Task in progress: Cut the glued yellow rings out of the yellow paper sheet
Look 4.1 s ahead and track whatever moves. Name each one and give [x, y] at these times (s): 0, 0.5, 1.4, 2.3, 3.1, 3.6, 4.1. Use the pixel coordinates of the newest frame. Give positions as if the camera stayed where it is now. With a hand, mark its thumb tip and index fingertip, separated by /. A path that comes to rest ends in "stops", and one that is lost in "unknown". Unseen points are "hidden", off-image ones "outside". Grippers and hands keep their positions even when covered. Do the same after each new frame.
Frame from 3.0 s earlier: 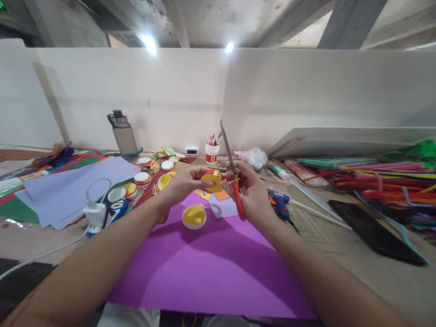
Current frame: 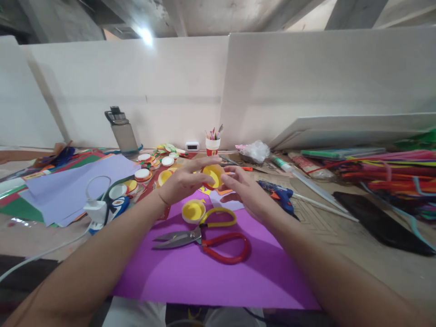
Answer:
red paper cup ring lined with yellow paper: [213, 175] [225, 183] [212, 180] [184, 160] [183, 158] [188, 158] [190, 161]
yellow paper offcut with holes: [206, 190] [206, 190] [206, 190] [197, 175] [247, 265] hidden hidden
left hand: [209, 181]/[214, 187] [223, 182]/[220, 185] [209, 181]/[208, 181] [184, 163]/[180, 158] [183, 161]/[179, 155] [189, 162]/[184, 156] [189, 162]/[186, 158]
right hand: [220, 174]/[220, 172] [225, 179]/[224, 172] [219, 179]/[219, 176] [204, 178]/[203, 177] [300, 268]/[266, 248] [202, 184]/[204, 177] unknown

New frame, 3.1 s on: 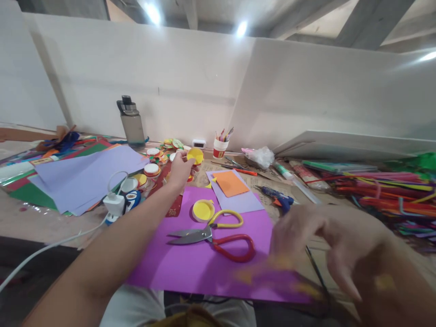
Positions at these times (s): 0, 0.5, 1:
right hand: [322, 275]/[283, 253] [210, 184]/[212, 177] unknown

